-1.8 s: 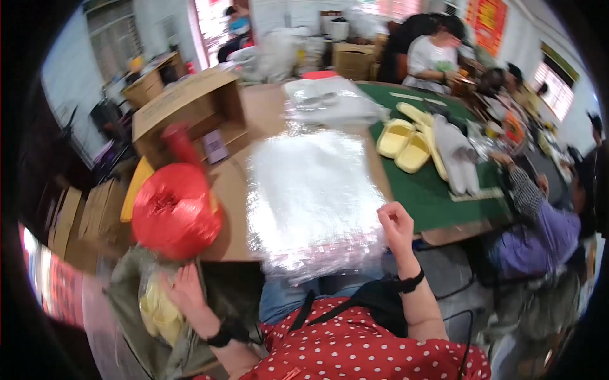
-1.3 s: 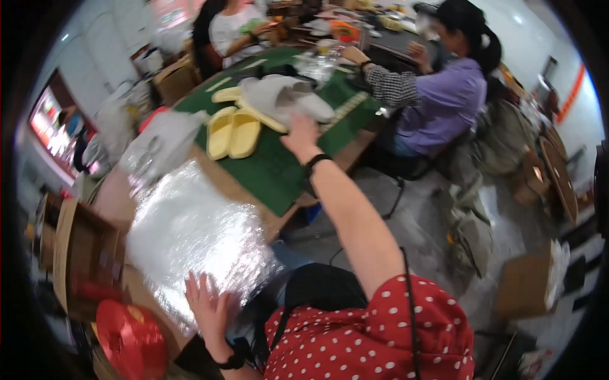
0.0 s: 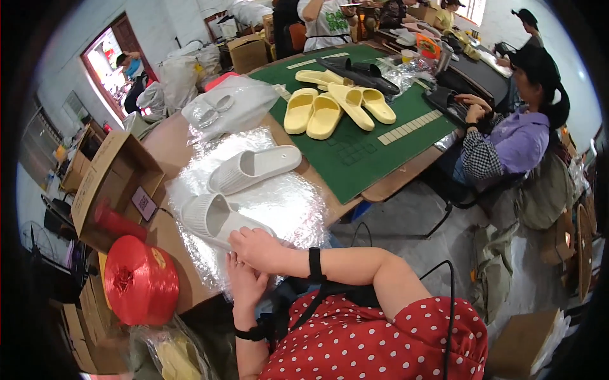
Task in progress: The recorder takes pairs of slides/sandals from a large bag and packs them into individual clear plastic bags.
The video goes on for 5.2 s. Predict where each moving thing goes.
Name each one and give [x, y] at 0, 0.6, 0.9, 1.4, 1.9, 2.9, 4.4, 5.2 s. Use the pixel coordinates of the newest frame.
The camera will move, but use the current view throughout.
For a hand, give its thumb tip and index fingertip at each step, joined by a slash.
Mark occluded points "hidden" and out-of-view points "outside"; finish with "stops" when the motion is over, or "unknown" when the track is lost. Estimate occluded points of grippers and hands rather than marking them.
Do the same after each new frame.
light grey slide: [226, 221] [234, 222] [238, 221] [237, 223] [263, 188] [347, 204] [298, 274] [275, 249]
light grey slide: [253, 167] [253, 167] [252, 168] [243, 183] [287, 157] [360, 177] [298, 221] [294, 203]
clear plastic bag: [252, 204] [252, 204] [252, 204] [252, 204] [252, 204] [247, 208] [242, 202] [240, 210]
left hand: [269, 267]/[255, 249] [277, 264]/[257, 245] [276, 263]/[257, 244] [276, 263]/[257, 244] [278, 263]/[259, 240] [259, 254]/[250, 239] [241, 230]/[246, 223] [265, 255]/[270, 233]
right hand: [245, 256]/[239, 245] [260, 232]/[257, 215] [256, 189]/[255, 176] [243, 214]/[246, 195] [267, 169]/[274, 166] [357, 198]/[355, 183] [317, 256]/[316, 246] [288, 230]/[295, 225]

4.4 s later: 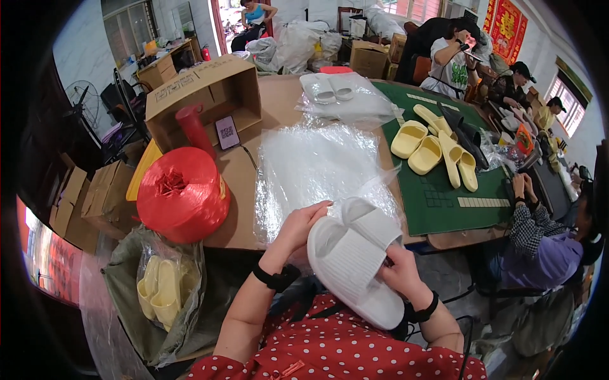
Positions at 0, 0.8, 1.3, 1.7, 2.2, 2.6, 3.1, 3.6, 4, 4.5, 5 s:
light grey slide: [352, 271] [344, 240] [306, 183] [312, 182] [311, 185] [311, 185] [312, 183] [311, 186] [311, 186] [316, 181] [322, 169]
light grey slide: [375, 228] [378, 212] [354, 177] [350, 179] [349, 182] [349, 182] [352, 178] [348, 181] [348, 181] [351, 179] [370, 165]
clear plastic bag: [325, 185] [326, 191] [332, 185] [329, 192] [329, 193] [327, 193] [330, 191] [327, 193] [326, 190] [332, 180] [345, 170]
left hand: [323, 208]/[327, 204] [339, 240]/[354, 224] [338, 255]/[357, 244] [291, 249]/[302, 232] [301, 231]/[297, 239] [280, 229]/[283, 231] [277, 222]/[279, 217] [313, 229]/[308, 202] [310, 230]/[282, 208] [320, 221]/[298, 201] [318, 227]/[316, 208]
right hand: [374, 265]/[377, 256] [361, 231]/[369, 230] [344, 180]/[335, 174] [317, 200]/[327, 185] [410, 202]/[408, 206] [392, 216]/[391, 218] [402, 204]/[399, 202] [355, 228]/[352, 202] [356, 226]/[365, 199] [360, 221]/[369, 199] [368, 218]/[372, 198]

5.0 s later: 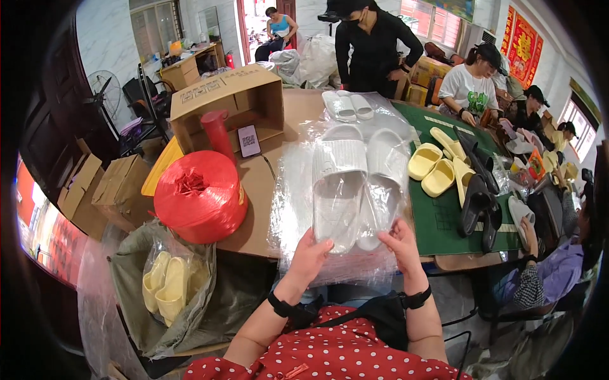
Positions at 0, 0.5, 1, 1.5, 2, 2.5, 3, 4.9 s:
light grey slide: [339, 185] [296, 192] [132, 277] [178, 261] hidden hidden hidden hidden
light grey slide: [384, 185] [360, 187] [147, 280] hidden hidden hidden hidden hidden
clear plastic bag: [360, 188] [326, 187] [136, 275] [181, 263] hidden hidden hidden hidden
large green woven sack: [186, 293] [186, 293] [186, 293] [186, 293] [186, 293] [151, 273] [164, 278] [177, 292]
left hand: [330, 241]/[329, 223] [298, 256]/[285, 233] [142, 302]/[117, 285] [191, 275]/[189, 267] [219, 338]/[229, 341] [196, 338]/[198, 334] [210, 359]/[212, 355] [264, 339]/[272, 329]
right hand: [378, 236]/[384, 217] [349, 269]/[354, 239] [362, 245]/[361, 239] [329, 266]/[330, 264] [243, 269]/[251, 264] [233, 268]/[240, 263] [239, 265]/[246, 262] [250, 292]/[240, 268]

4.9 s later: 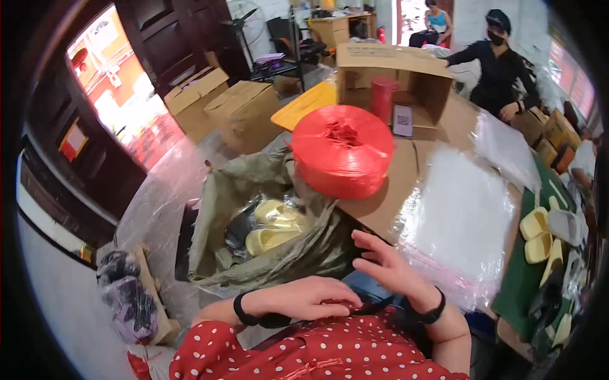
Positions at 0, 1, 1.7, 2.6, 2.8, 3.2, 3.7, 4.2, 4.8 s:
pair of black slides: [545, 304] [548, 299] [554, 241] [479, 238] [476, 238] [501, 224] [487, 255] [504, 319] [495, 320]
left hand: [344, 313]/[355, 307] [423, 262]/[432, 233] stops
right hand: [355, 262]/[356, 235] [531, 284]/[548, 295] [541, 262]/[552, 242] [467, 265]/[487, 248] [471, 236]/[484, 233] [503, 217]/[509, 221] [494, 245]/[496, 252] [508, 322]/[509, 315] [499, 320]/[504, 311]

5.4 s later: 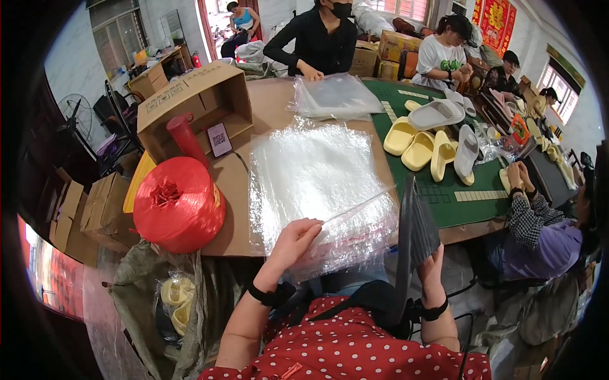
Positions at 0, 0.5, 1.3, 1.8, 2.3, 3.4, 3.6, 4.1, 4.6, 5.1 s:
pair of black slides: [414, 242] [414, 244] [417, 241] [396, 248] [367, 264] [311, 194] [315, 188] [313, 182] [306, 191] [308, 160]
left hand: [320, 228]/[321, 225] [325, 250]/[326, 234] [330, 240]/[327, 227] [323, 224]/[320, 222] [328, 221]/[330, 215] [311, 230]/[316, 229] [308, 236]/[312, 240] [299, 233]/[303, 237] [273, 245]/[264, 222] [260, 204]/[257, 189]
right hand: [418, 244]/[418, 229] [420, 244]/[422, 231] [421, 243]/[423, 228] [406, 251]/[407, 230] [372, 273]/[383, 267] [307, 198]/[315, 194] [309, 188]/[319, 189] [303, 183]/[314, 181] [371, 217]/[377, 213] [370, 163]/[371, 149]

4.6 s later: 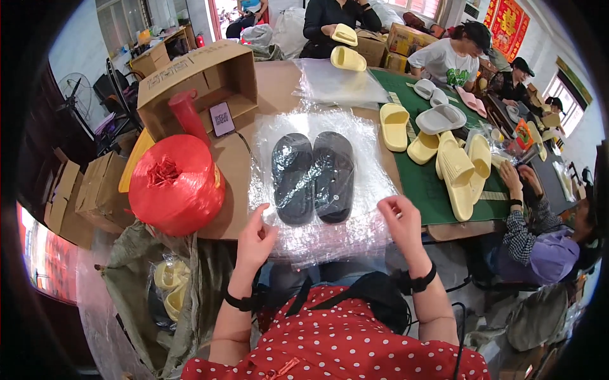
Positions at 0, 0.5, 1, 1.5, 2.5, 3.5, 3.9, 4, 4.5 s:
pair of black slides: [313, 177] [317, 144] [317, 168] [322, 180] [322, 177] [337, 175] [214, 175] [133, 190] [157, 268]
clear plastic bag: [319, 185] [324, 175] [325, 182] [327, 184] [322, 179] [336, 179] [217, 175] [135, 193] [158, 268]
left hand: [276, 230]/[268, 206] [265, 187]/[263, 171] [270, 233]/[274, 217] [281, 219]/[279, 230] [303, 216]/[281, 208] [317, 240]/[315, 214] [218, 241]/[199, 225] [163, 246]/[144, 239] [161, 294]/[136, 274]
right hand: [378, 208]/[384, 204] [381, 153]/[382, 138] [389, 220]/[379, 208] [392, 205]/[398, 215] [347, 211]/[356, 205] [346, 223]/[356, 204] [363, 222]/[361, 209] [369, 213]/[367, 207] [357, 216]/[357, 217]

